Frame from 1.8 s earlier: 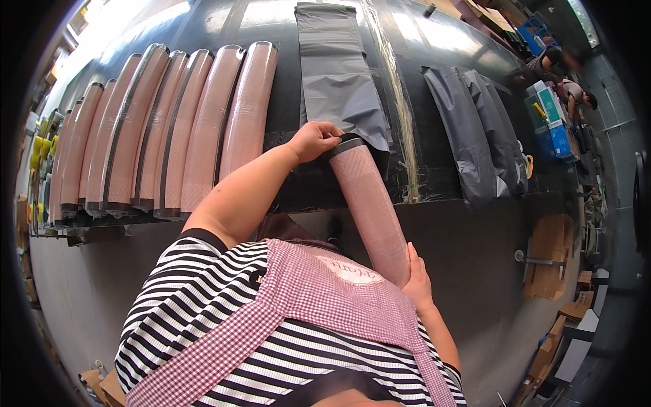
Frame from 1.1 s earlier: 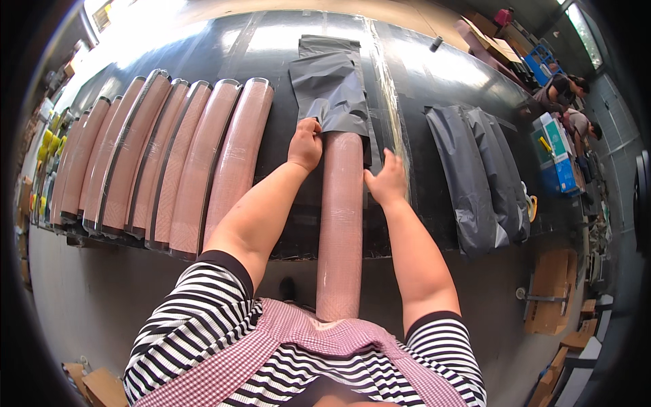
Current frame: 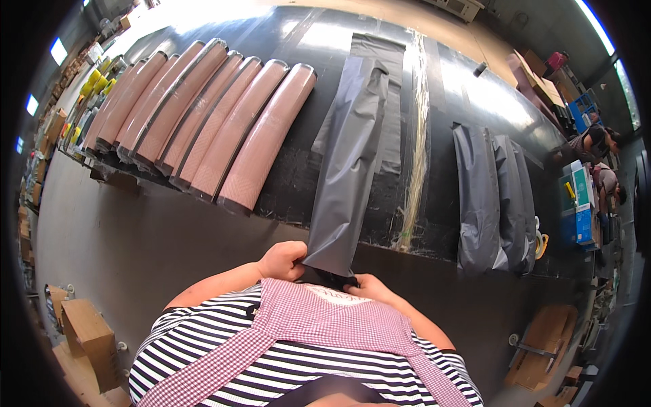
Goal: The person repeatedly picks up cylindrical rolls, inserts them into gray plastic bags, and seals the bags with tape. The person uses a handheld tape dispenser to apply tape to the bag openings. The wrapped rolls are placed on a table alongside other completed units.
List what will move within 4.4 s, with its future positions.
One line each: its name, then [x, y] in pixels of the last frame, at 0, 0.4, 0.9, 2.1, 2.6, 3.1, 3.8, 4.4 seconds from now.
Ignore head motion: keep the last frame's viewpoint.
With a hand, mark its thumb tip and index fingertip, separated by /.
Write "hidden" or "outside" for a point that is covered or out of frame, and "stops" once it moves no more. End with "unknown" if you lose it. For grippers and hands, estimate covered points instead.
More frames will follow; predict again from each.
gray plastic mailing bag: [349, 163] [347, 175] [339, 142] [339, 163] [334, 151] stops
left hand: [300, 264]/[298, 258] [307, 288]/[315, 282] [292, 208]/[287, 204] [290, 255]/[289, 258] [284, 189]/[287, 184] [214, 290]/[208, 284] [195, 223]/[216, 233] [290, 197]/[296, 189]
right hand: [343, 289]/[343, 285] [325, 287]/[321, 278] [341, 223]/[339, 224] [358, 264]/[358, 264] [372, 206]/[372, 197] [371, 205]/[367, 196] [376, 205]/[371, 189] [370, 197]/[365, 193]

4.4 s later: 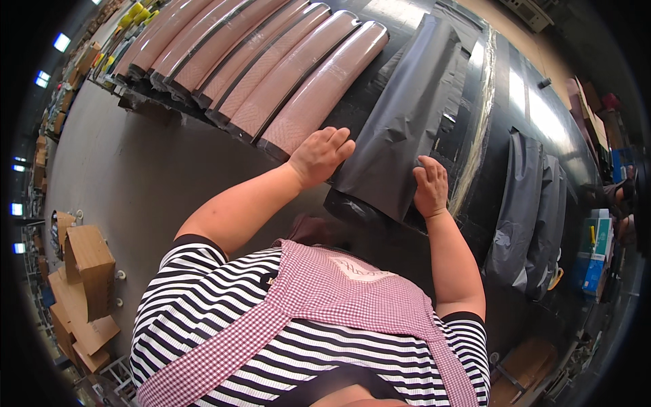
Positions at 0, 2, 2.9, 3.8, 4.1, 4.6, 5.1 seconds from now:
gray plastic mailing bag: [403, 120] [420, 110] [502, 183] [496, 192] stops
pink rolled mat: [325, 88] [325, 88] [344, 91] [436, 161] [443, 189] [431, 202] [415, 190]
gray plastic mailing bag: [471, 93] [471, 93] [471, 93] [471, 93] [434, 59] [433, 66] [444, 53]
left hand: [339, 156]/[348, 149] [399, 148]/[398, 106] [330, 147]/[316, 93] [407, 178]/[417, 167] [393, 93]/[393, 93] [387, 93]/[387, 91] [410, 95]/[412, 97]
right hand: [420, 178]/[417, 172] [399, 126]/[432, 128] [472, 191]/[501, 180] [432, 172]/[438, 164] [439, 226]/[441, 204] [414, 264]/[437, 225] [397, 255]/[430, 218]

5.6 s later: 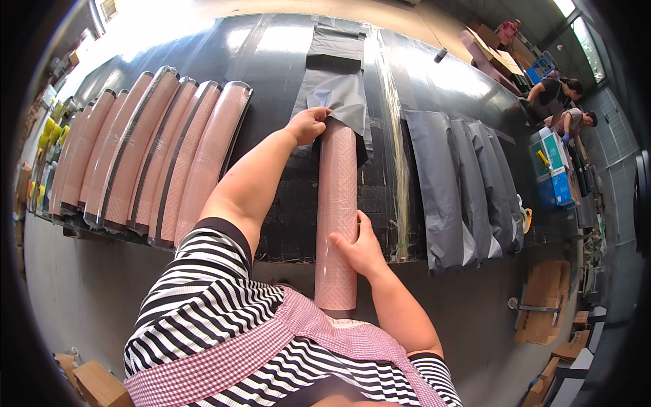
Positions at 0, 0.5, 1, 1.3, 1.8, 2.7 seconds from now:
gray plastic mailing bag: [337, 90] [338, 98] [334, 148] [330, 164] [320, 195] [339, 192]
left hand: [321, 125]/[321, 123] [314, 144]/[315, 143] [313, 212]/[314, 211] [309, 256]/[302, 241] [285, 261]/[276, 253] [285, 278]/[284, 275]
right hand: [332, 238]/[358, 213] [353, 169]/[355, 163] [343, 239]/[338, 238] [347, 268]/[346, 266] [357, 264]/[354, 260] [353, 269]/[353, 273]

